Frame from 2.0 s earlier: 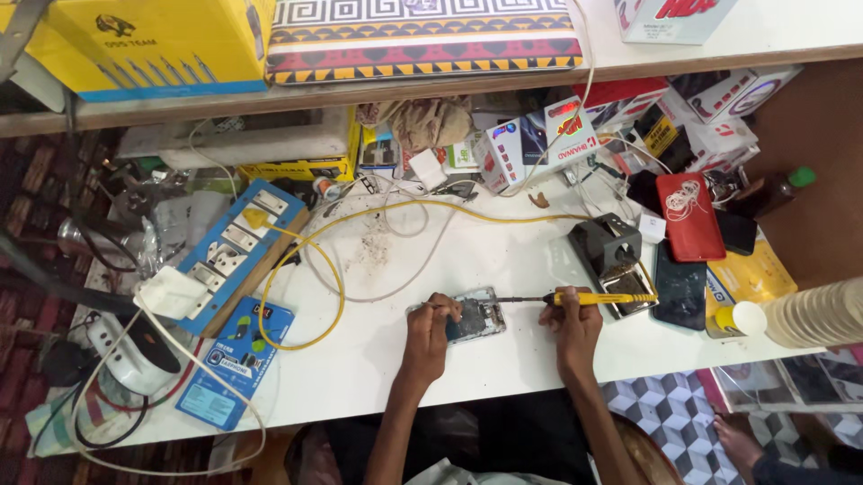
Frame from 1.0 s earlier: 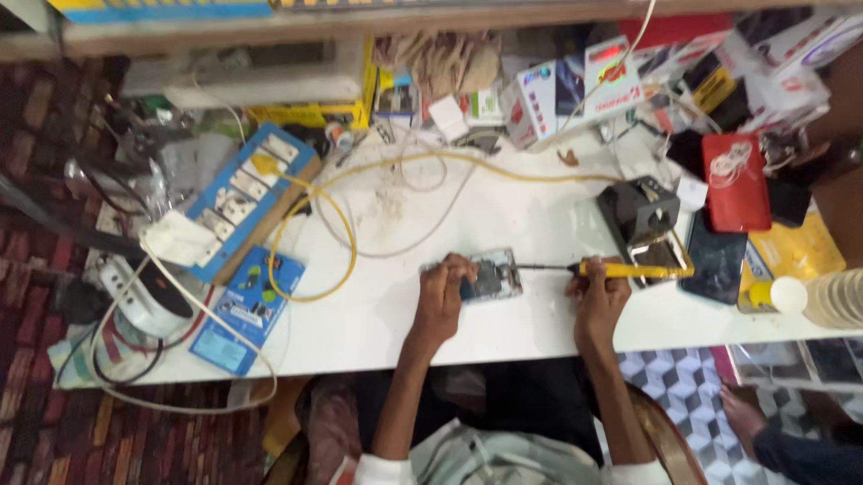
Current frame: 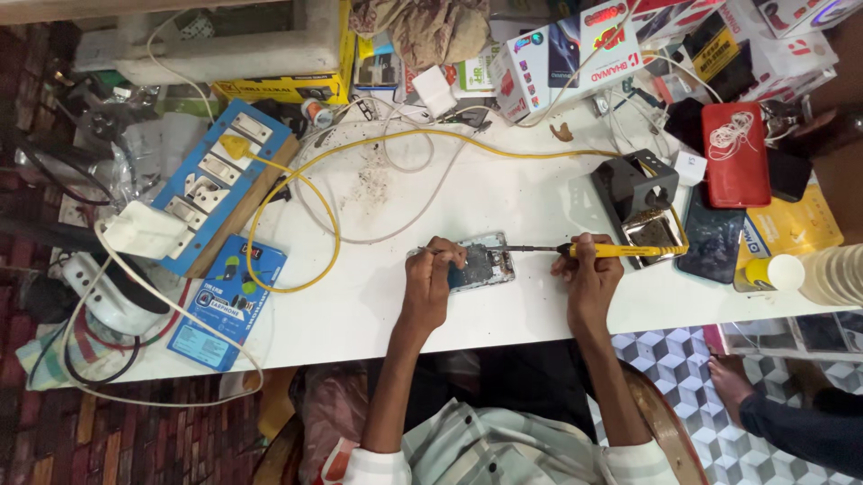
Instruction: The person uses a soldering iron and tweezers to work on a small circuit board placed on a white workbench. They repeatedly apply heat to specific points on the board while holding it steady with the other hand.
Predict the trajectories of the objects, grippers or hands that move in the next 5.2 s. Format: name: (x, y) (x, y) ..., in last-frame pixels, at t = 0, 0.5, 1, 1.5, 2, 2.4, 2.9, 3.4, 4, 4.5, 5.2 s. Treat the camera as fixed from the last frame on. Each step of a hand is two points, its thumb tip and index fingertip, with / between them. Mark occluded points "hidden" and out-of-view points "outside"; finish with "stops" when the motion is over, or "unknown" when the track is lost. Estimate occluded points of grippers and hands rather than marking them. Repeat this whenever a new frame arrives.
left hand: (449, 247)/(455, 264) (448, 249)/(455, 266) (448, 250)/(456, 269) (451, 251)/(453, 267) (449, 251)/(453, 268) (448, 250)/(452, 267) (449, 250)/(454, 270) (447, 243)/(461, 249) (442, 230)/(459, 239) (440, 238)/(447, 231) (454, 245)/(463, 253)

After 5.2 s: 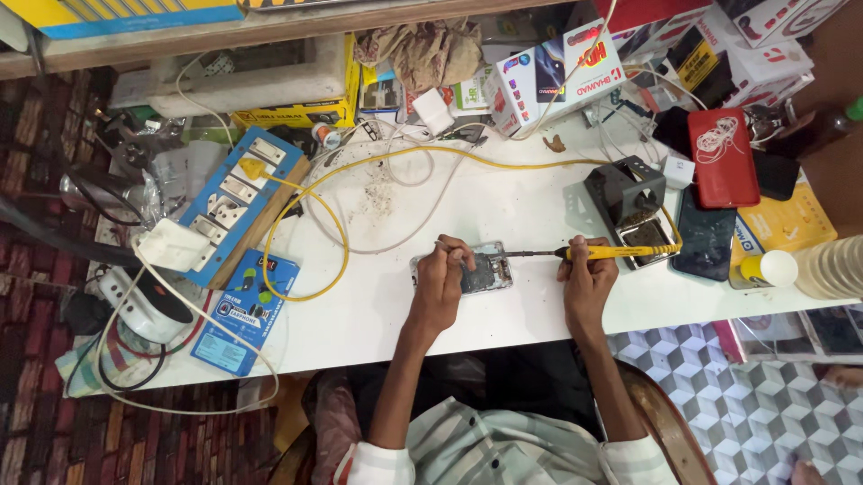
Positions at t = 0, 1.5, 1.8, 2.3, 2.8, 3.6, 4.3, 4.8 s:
right hand: (580, 238)/(570, 251) (590, 237)/(579, 252) stops

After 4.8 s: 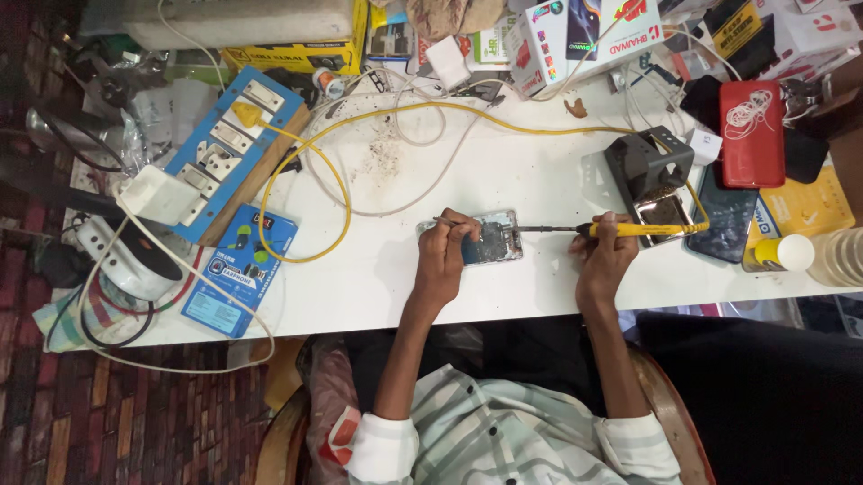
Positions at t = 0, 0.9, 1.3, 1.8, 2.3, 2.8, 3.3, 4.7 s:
left hand: (463, 221)/(470, 233) (461, 220)/(467, 234) (461, 219)/(465, 233) (457, 218)/(463, 229) (461, 216)/(463, 233) (449, 203)/(460, 215) (451, 208)/(462, 220) (460, 209)/(471, 222)

